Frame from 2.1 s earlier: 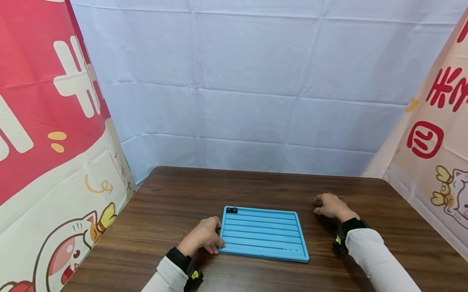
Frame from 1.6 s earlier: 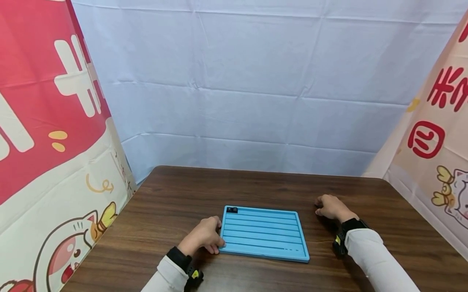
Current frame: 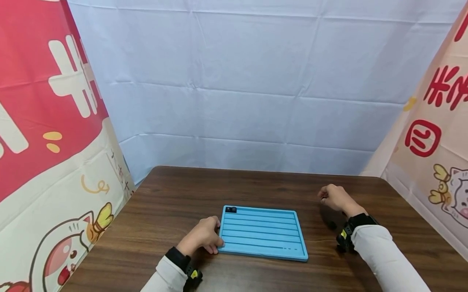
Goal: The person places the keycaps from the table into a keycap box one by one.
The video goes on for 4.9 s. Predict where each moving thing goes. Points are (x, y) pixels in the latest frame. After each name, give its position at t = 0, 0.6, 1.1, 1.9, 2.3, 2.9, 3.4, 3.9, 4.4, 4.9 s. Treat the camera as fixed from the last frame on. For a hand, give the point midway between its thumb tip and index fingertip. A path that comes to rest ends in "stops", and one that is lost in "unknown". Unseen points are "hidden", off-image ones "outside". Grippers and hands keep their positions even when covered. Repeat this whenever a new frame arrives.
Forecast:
black keycap: hidden (315, 200) (313, 199) (312, 200) (311, 200) (310, 200) (304, 203) (293, 206) (284, 208) (275, 211)
right hand: (325, 200) (319, 202) (317, 201) (314, 202) (315, 202) (315, 202) (308, 204) (298, 207) (289, 209) (280, 212)

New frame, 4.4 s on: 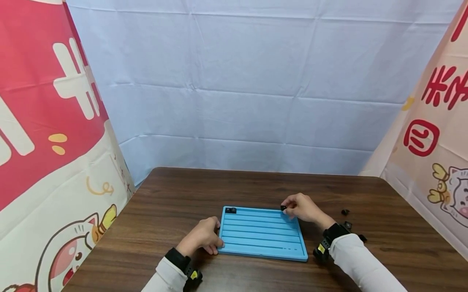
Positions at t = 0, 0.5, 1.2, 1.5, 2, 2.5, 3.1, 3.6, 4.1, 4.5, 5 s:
black keycap: (283, 208) (275, 211) (262, 211) (257, 211) (249, 210) (244, 210) (239, 209) stops
right hand: (288, 209) (280, 212) (268, 212) (263, 212) (255, 212) (250, 211) (244, 211) (244, 212) (244, 212) (246, 212) (249, 210)

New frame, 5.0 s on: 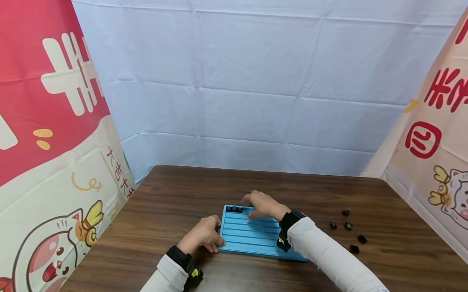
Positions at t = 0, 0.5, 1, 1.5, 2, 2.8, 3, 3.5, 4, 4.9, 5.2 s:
right hand: (250, 210) (260, 210) (275, 212) (290, 213) (302, 215) (320, 218) (323, 220) (330, 222) (335, 225) (334, 226) (331, 222)

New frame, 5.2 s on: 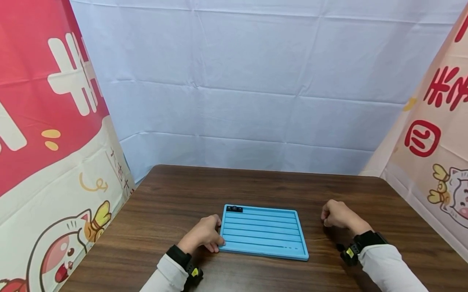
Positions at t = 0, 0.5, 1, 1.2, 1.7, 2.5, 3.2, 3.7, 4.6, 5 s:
black keycap: (323, 221) (323, 215) (321, 214) (321, 213) (317, 210) (313, 210) (311, 211) (301, 212) (283, 210) (275, 210)
right hand: (330, 222) (328, 216) (324, 215) (323, 215) (320, 213) (317, 211) (315, 213) (304, 213) (288, 212) (279, 211)

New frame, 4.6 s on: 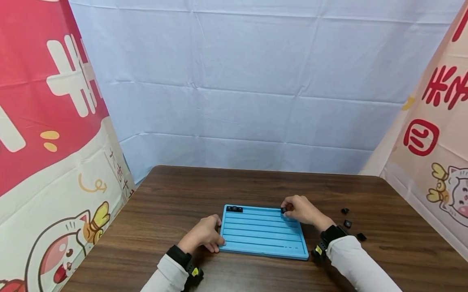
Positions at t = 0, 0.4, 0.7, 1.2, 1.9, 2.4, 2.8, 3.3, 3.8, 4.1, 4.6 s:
black keycap: (283, 210) (274, 209) (267, 210) (260, 210) (253, 209) (249, 209) (245, 209) stops
right hand: (288, 212) (279, 211) (273, 211) (266, 211) (260, 210) (255, 210) (251, 210) stops

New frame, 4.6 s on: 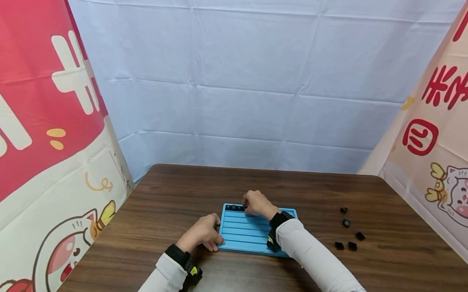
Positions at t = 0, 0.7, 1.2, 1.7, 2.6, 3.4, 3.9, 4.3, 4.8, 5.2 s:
right hand: (249, 209) (251, 210) (251, 210) (254, 210) (277, 209) (296, 210) (306, 211) (313, 210) (324, 209) (331, 208)

